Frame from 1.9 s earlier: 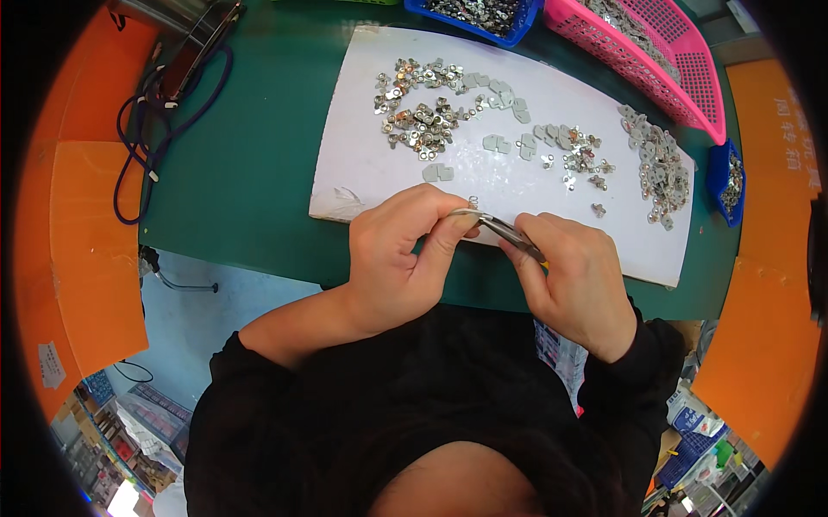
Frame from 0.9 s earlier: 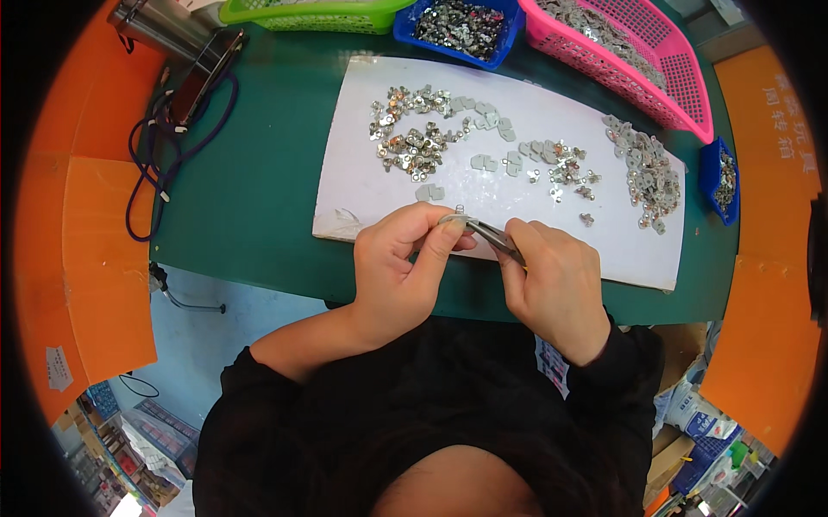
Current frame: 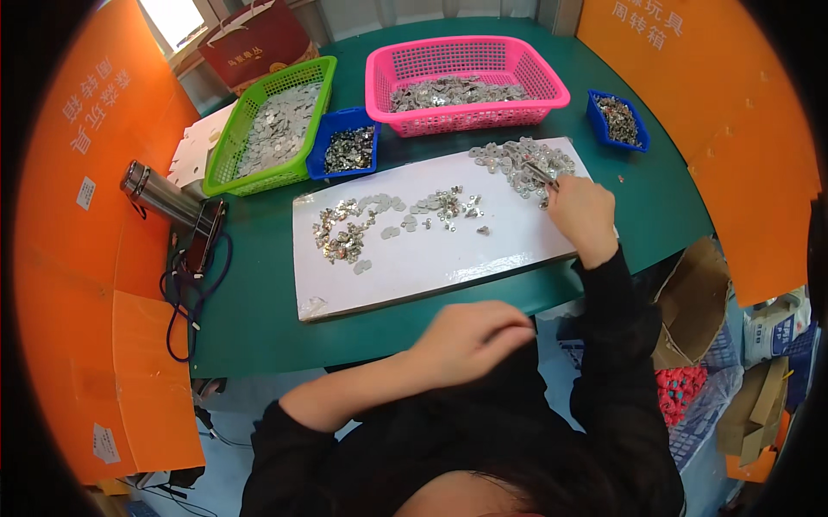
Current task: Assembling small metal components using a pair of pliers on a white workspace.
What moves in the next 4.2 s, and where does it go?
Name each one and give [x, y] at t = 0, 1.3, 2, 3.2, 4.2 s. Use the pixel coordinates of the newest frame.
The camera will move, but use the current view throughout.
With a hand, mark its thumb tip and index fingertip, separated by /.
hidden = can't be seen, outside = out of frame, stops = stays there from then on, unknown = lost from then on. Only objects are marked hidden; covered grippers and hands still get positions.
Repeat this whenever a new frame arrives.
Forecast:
yellow-handled needle-nose pliers: [547, 180] [571, 119] [507, 202] [400, 271] hidden
smartphone with purple lanyard: [203, 240] [203, 240] [203, 240] [210, 229] [207, 260]
left hand: [523, 334]/[526, 325] [472, 335]/[478, 330] [378, 289]/[388, 286] [220, 236]/[196, 219] [207, 299]/[187, 253]
right hand: [550, 187]/[561, 189] [588, 101]/[570, 109] [501, 201]/[479, 222] [388, 276]/[396, 293] [385, 274]/[392, 293]

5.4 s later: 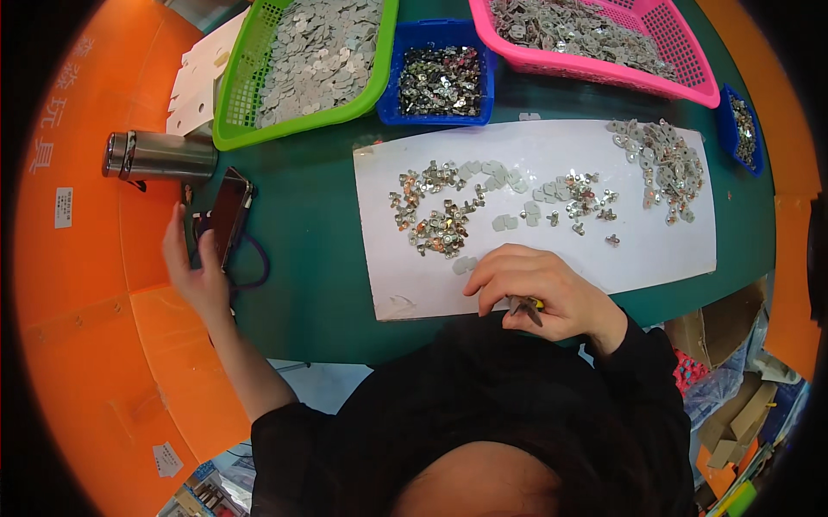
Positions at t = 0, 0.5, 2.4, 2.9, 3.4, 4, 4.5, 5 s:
yellow-handled needle-nose pliers: [528, 306] [532, 301] [532, 305] [533, 306] [531, 315] [611, 239] [570, 233] [587, 229]
small gray plate: [505, 222] [505, 222] [505, 222] [505, 222] [505, 222] [507, 228] [380, 182] [446, 232]
right hand: [498, 325]/[492, 310] [503, 319]/[496, 309] [495, 323]/[496, 312] [496, 325]/[497, 312] [499, 328]/[502, 311] [569, 222]/[568, 216] [567, 223]/[557, 211] [576, 220]/[573, 208]

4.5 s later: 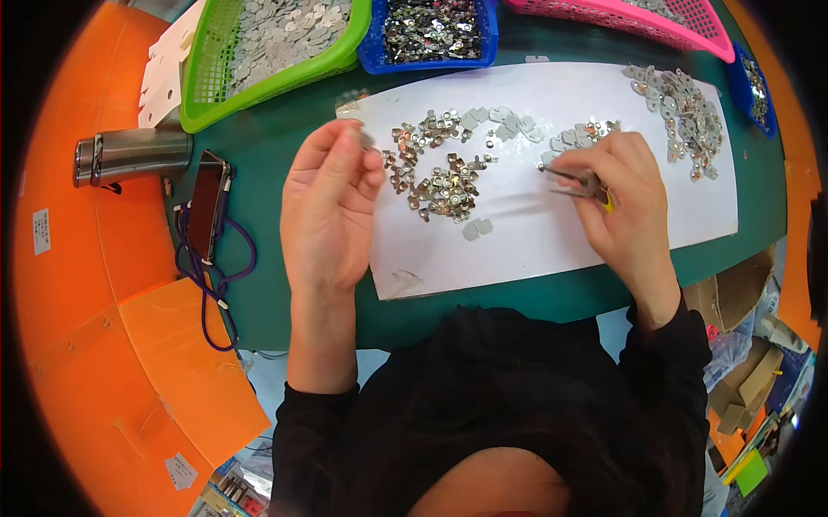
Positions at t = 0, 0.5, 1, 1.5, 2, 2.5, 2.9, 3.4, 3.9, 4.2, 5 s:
yellow-handled needle-nose pliers: [593, 186] [611, 182] [540, 199] [539, 197] [556, 201] [563, 206] [562, 213] [572, 223] [533, 207] [525, 207] [526, 254]
small gray plate: [364, 137] [450, 191] [470, 214] [466, 209] [469, 228] [469, 223] [476, 235] [488, 230] [472, 214] [465, 209] [473, 248]
small shiny metal clip: hidden hidden [480, 201] [479, 194] [482, 216] [483, 215] [482, 225] [492, 219] [481, 202] [474, 201] hidden
left hand: [352, 144]/[358, 126] [446, 193]/[447, 154] [477, 222]/[472, 207] [477, 218]/[468, 200] [475, 231]/[480, 196] [474, 228]/[480, 200] [470, 223]/[481, 199] [471, 225]/[488, 200] [467, 212]/[474, 186] [459, 207]/[465, 183] [459, 228]/[464, 223]
right hand: [587, 176]/[576, 162] [597, 172]/[594, 158] [505, 203]/[502, 192] [513, 198]/[505, 185] [499, 226]/[494, 216] [497, 231]/[494, 222] [501, 238]/[500, 219] [513, 239]/[524, 218] [523, 222]/[542, 197] [514, 222]/[536, 200] [523, 275]/[545, 286]

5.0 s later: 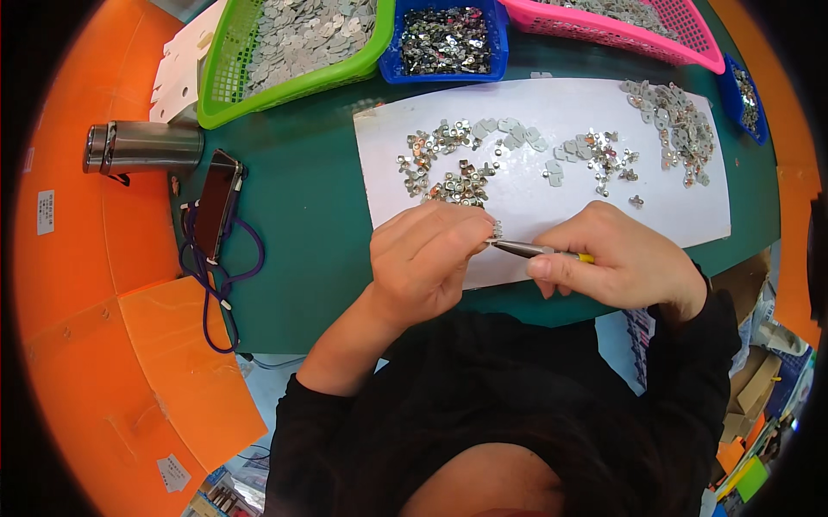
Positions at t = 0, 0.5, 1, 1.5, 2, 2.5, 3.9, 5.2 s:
yellow-handled needle-nose pliers: [536, 252] [528, 248] [527, 243] [554, 234] [553, 236] [543, 229] [507, 206] [514, 178]
small gray plate: [490, 240] [487, 236] [483, 221] [496, 231] [499, 237] [493, 227] hidden hidden
small gray plate: hidden hidden hidden hidden hidden hidden [418, 177] [407, 163]
left hand: [475, 225]/[480, 221] [479, 228]/[480, 227] [473, 216]/[473, 220] [488, 225]/[485, 231] [494, 235]/[490, 236] [486, 224]/[484, 230] [386, 165]/[410, 172] [381, 157]/[409, 162]
right hand: [534, 271]/[553, 284] [528, 267]/[556, 289] [517, 260]/[549, 261] [552, 254]/[588, 241] [560, 255]/[593, 239] [553, 246]/[585, 232] [514, 205]/[496, 189] [518, 188]/[507, 169]

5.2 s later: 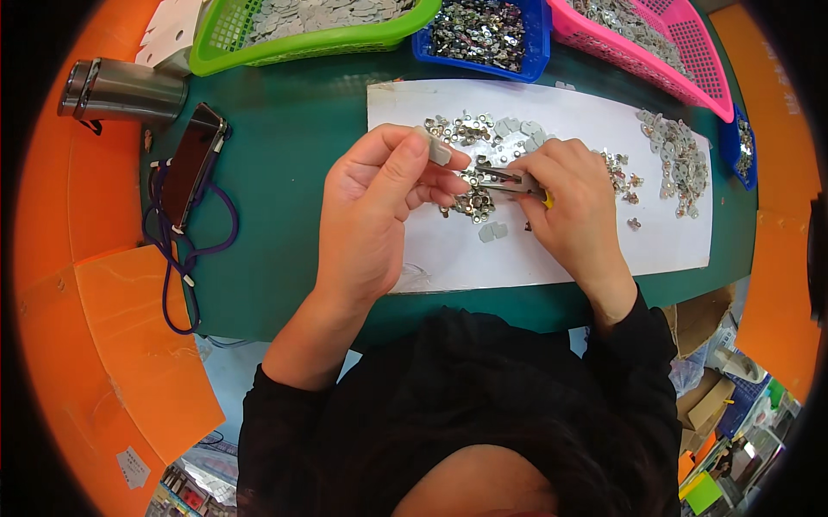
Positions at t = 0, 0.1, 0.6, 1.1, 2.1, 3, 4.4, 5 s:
yellow-handled needle-nose pliers: [524, 182] [529, 185] [558, 195] [559, 196] [549, 201] [572, 172] [565, 241] [556, 224]
small gray plate: [435, 149] [441, 152] [479, 181] [480, 184] [484, 187] [489, 198] [485, 220] [486, 231]
small shiny metal clip: hidden hidden [502, 181] [504, 186] [509, 181] [519, 188] [489, 212] [499, 224]
left hand: [408, 137]/[436, 148] [413, 138]/[442, 152] [458, 163]/[484, 179] [462, 164]/[481, 187] [475, 173]/[496, 189] [471, 189]/[489, 180] [487, 211]/[486, 195] [502, 229]/[506, 203]
right hand: [525, 193]/[519, 173] [527, 193]/[522, 172] [529, 185]/[520, 179] [529, 188]/[520, 183] [541, 194]/[527, 175] [529, 181]/[519, 187] [501, 223]/[514, 201] [564, 197]/[568, 164]

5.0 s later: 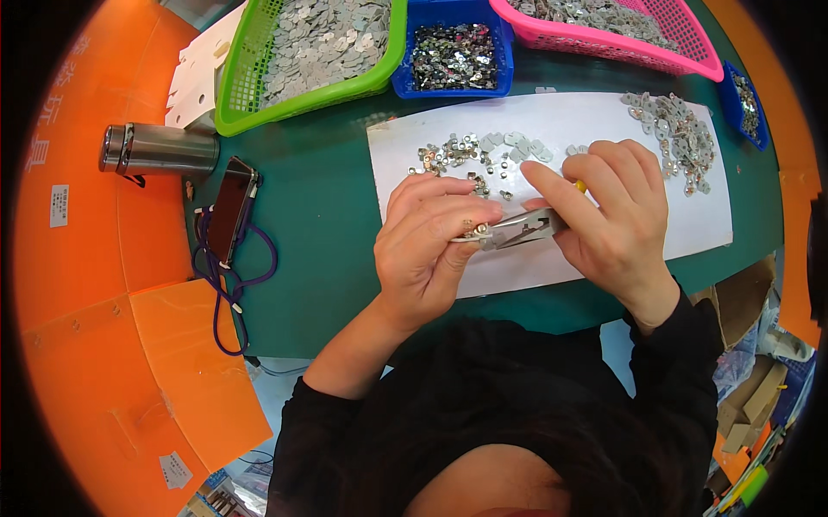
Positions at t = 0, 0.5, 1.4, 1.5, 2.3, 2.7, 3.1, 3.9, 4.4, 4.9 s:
yellow-handled needle-nose pliers: [541, 224] [533, 217] [533, 221] [534, 221] [526, 245] [527, 252] [532, 230] [517, 234] [516, 230] [689, 165]
small gray plate: [471, 239] [474, 237] [479, 244] [479, 244] [470, 231] [464, 230] [469, 219] [460, 216] [463, 211] hidden
left hand: [484, 235]/[486, 212] [491, 236]/[488, 213] [499, 245]/[489, 213] [499, 244]/[487, 212] [473, 228]/[480, 236] [466, 227]/[469, 246] [463, 217]/[473, 236] [462, 213]/[470, 237] [462, 210]/[473, 230] [461, 211]/[475, 200]
right hand: [548, 197]/[539, 165] [555, 201]/[545, 172] [550, 201]/[551, 175] [550, 200]/[551, 175] [521, 270]/[557, 298] [517, 265]/[542, 265] [528, 243]/[553, 238] [512, 245]/[535, 243] [516, 242]/[530, 236] [686, 174]/[689, 176]

